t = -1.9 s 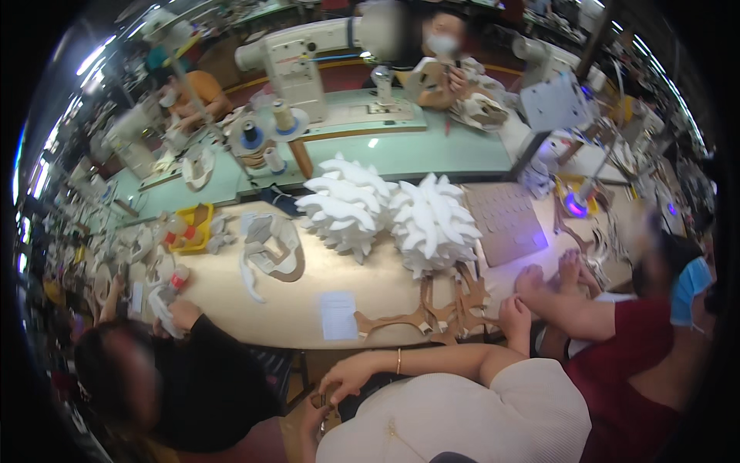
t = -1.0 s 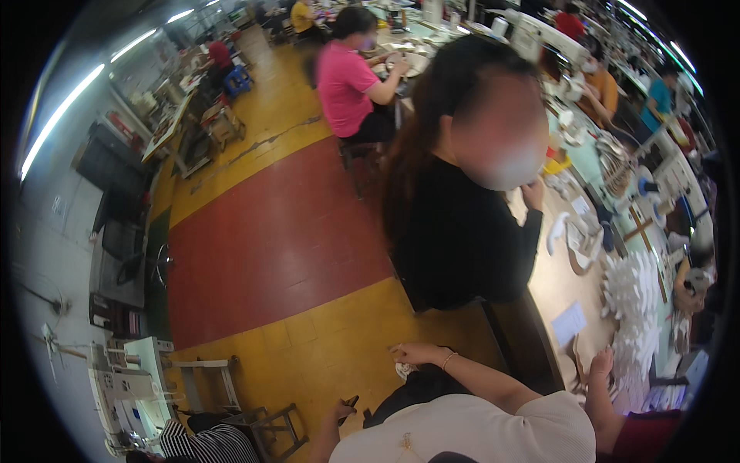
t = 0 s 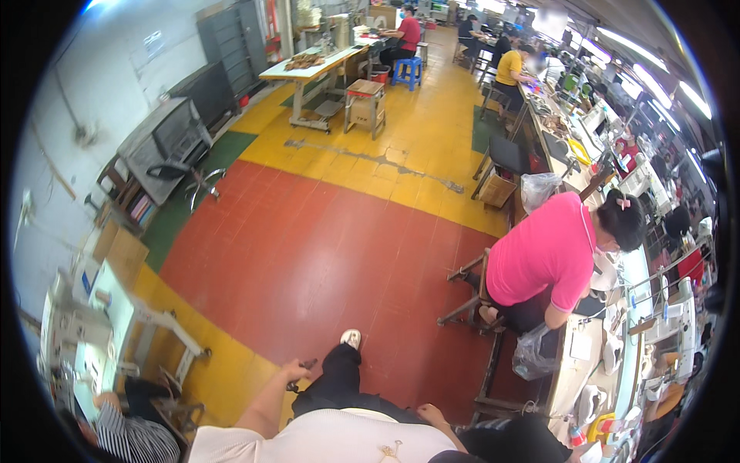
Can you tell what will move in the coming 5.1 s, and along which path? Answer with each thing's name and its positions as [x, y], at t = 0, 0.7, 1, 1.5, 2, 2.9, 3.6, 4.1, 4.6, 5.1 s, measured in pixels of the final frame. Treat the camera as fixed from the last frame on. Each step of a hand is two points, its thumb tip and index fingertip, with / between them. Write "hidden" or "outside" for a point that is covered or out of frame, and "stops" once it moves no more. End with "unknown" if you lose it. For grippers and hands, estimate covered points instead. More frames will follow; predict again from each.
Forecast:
black smartphone: [303, 368] [358, 239] [409, 194] [457, 154] [450, 151] [510, 136] [559, 130] [559, 143] [558, 138] [583, 141]
left hand: [310, 377]/[302, 367] [366, 242]/[360, 238] [418, 195]/[414, 200] [458, 156]/[452, 155] [457, 150]/[452, 156] [510, 133]/[511, 134] [561, 127]/[557, 138] [562, 139]/[562, 149] [554, 131]/[557, 139] [583, 139]/[583, 144]
right hand: [415, 410]/[415, 410] [445, 288]/[444, 291] [467, 247]/[466, 250] [496, 211]/[496, 217] [503, 186]/[502, 192] [516, 178]/[515, 185] [549, 151]/[546, 154] [557, 139]/[553, 141] [555, 136]/[552, 138] [548, 149]/[546, 153]

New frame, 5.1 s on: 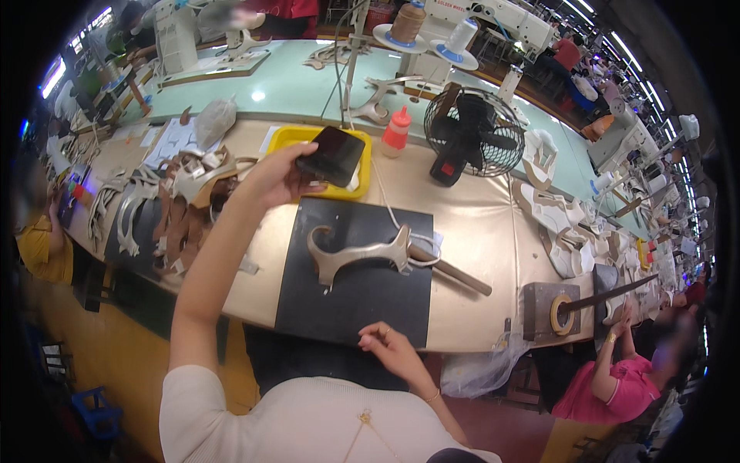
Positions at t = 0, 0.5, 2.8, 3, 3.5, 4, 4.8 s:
black smartphone: [332, 156] [400, 96] [415, 112] stops
left hand: [313, 144]/[324, 152] [393, 90]/[395, 95] [344, 419]/[426, 392] [343, 409]/[419, 384] [305, 380]/[378, 362] [272, 339]/[342, 329] [369, 121]/[382, 119]

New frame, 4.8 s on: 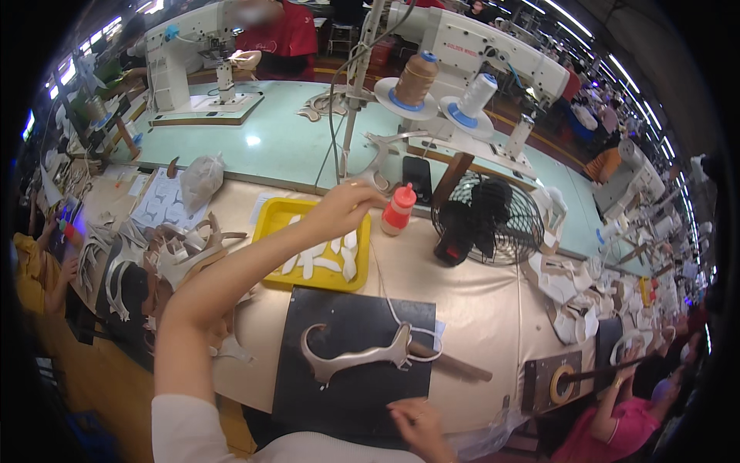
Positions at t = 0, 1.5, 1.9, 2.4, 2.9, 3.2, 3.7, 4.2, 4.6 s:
black smartphone: [417, 179] [326, 183] [394, 409] outside [381, 435] [394, 442] hidden hidden hidden
left hand: [368, 206]/[383, 201] [330, 148]/[340, 166] [397, 428]/[412, 352] [398, 456]/[442, 420] [364, 449]/[390, 414] [352, 444]/[368, 410] [349, 448]/[362, 419] [341, 451]/[354, 423] [342, 454]/[352, 426]
right hand: [391, 411]/[390, 405] [367, 399]/[370, 395] [373, 433]/[400, 399] outside [371, 443]/[368, 442] [385, 447]/[383, 446] [380, 459]/[377, 455] [354, 427]/[351, 426] [384, 448]/[391, 439]

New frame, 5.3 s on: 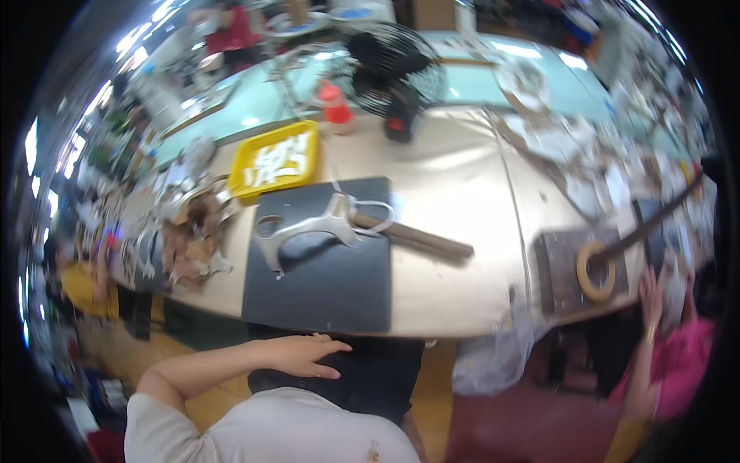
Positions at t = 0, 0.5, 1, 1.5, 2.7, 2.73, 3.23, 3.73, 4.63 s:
curved tan and metallic leather shoe piece: [304, 227] [304, 227] [304, 227] [304, 227] [304, 227] [304, 227] [304, 227] [303, 237] [256, 210]
left hand: [339, 377]/[348, 348] [326, 354]/[340, 331] [360, 309]/[367, 295] [363, 317]/[371, 307] [102, 292]/[109, 277] [89, 299]/[94, 283] [53, 355]/[45, 342] [60, 341]/[56, 343] [259, 255]/[267, 230]
right hand: [426, 380]/[433, 366] [432, 335]/[446, 318] [366, 329]/[375, 310] [374, 326]/[384, 308] [361, 379]/[363, 363] [353, 379]/[355, 361] [296, 318]/[296, 301] [325, 251]/[319, 247] [263, 250]/[268, 249]

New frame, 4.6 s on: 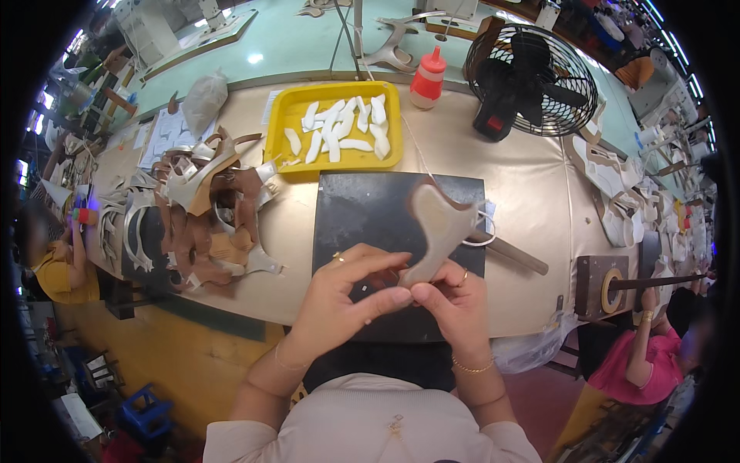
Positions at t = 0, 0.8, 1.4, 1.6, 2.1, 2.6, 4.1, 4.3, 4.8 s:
curved tan and metallic leather shoe piece: [430, 255] [389, 297] [446, 309] [432, 308] [402, 288] [392, 297] [392, 282] [393, 283] [390, 287]
left hand: [402, 297]/[403, 259] [366, 291]/[376, 281] [370, 304]/[376, 289] [390, 299]/[403, 280] [395, 273]/[398, 263] [385, 274]/[385, 268] [388, 252]/[385, 260] [384, 249]/[388, 258] [388, 260]/[388, 262]
right hand: [408, 291]/[404, 283] [444, 329]/[484, 281] [425, 342]/[437, 339] [422, 335]/[432, 331] [408, 302]/[410, 290] [387, 299]/[401, 302] [386, 274]/[398, 277] stops

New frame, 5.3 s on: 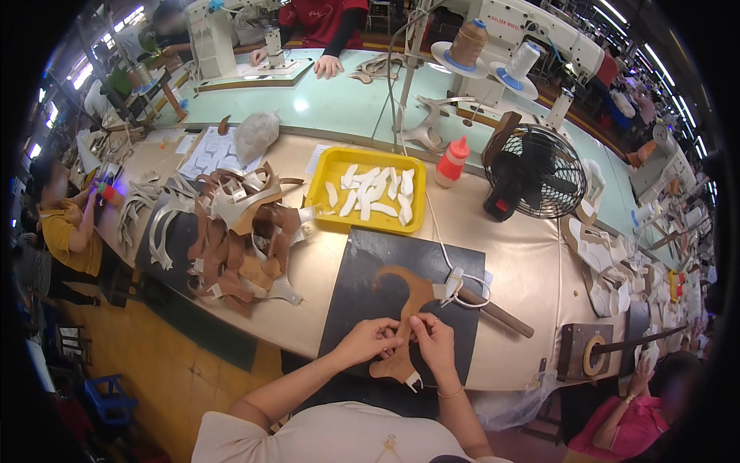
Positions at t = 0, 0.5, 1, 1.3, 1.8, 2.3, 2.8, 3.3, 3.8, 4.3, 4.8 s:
curved tan and metallic leather shoe piece: [405, 325] [396, 309] [395, 311] [397, 312] [396, 309] [397, 314] stops
wooden-handled hammer with white cord: [490, 309] [490, 308] [491, 321] [485, 324] [458, 347] [443, 347] [443, 339] [443, 335] [436, 325] [446, 330] [441, 341]
left hand: [401, 339]/[402, 330] [391, 329]/[391, 320] [389, 327]/[391, 315] [390, 328]/[393, 310] [394, 333]/[393, 311] [397, 337]/[390, 304] [394, 334]/[391, 306] [397, 334]/[392, 307] [400, 335]/[394, 308] [395, 334]/[394, 308] [387, 328]/[388, 307]
right hand: [413, 317]/[412, 320] [459, 304]/[466, 285] [473, 308]/[476, 289] [478, 321]/[478, 302] [442, 333]/[442, 316] [426, 331]/[424, 315] [426, 328]/[429, 309] [422, 318]/[424, 298] [419, 312]/[425, 285] [422, 318]/[424, 294] [420, 328]/[422, 305]

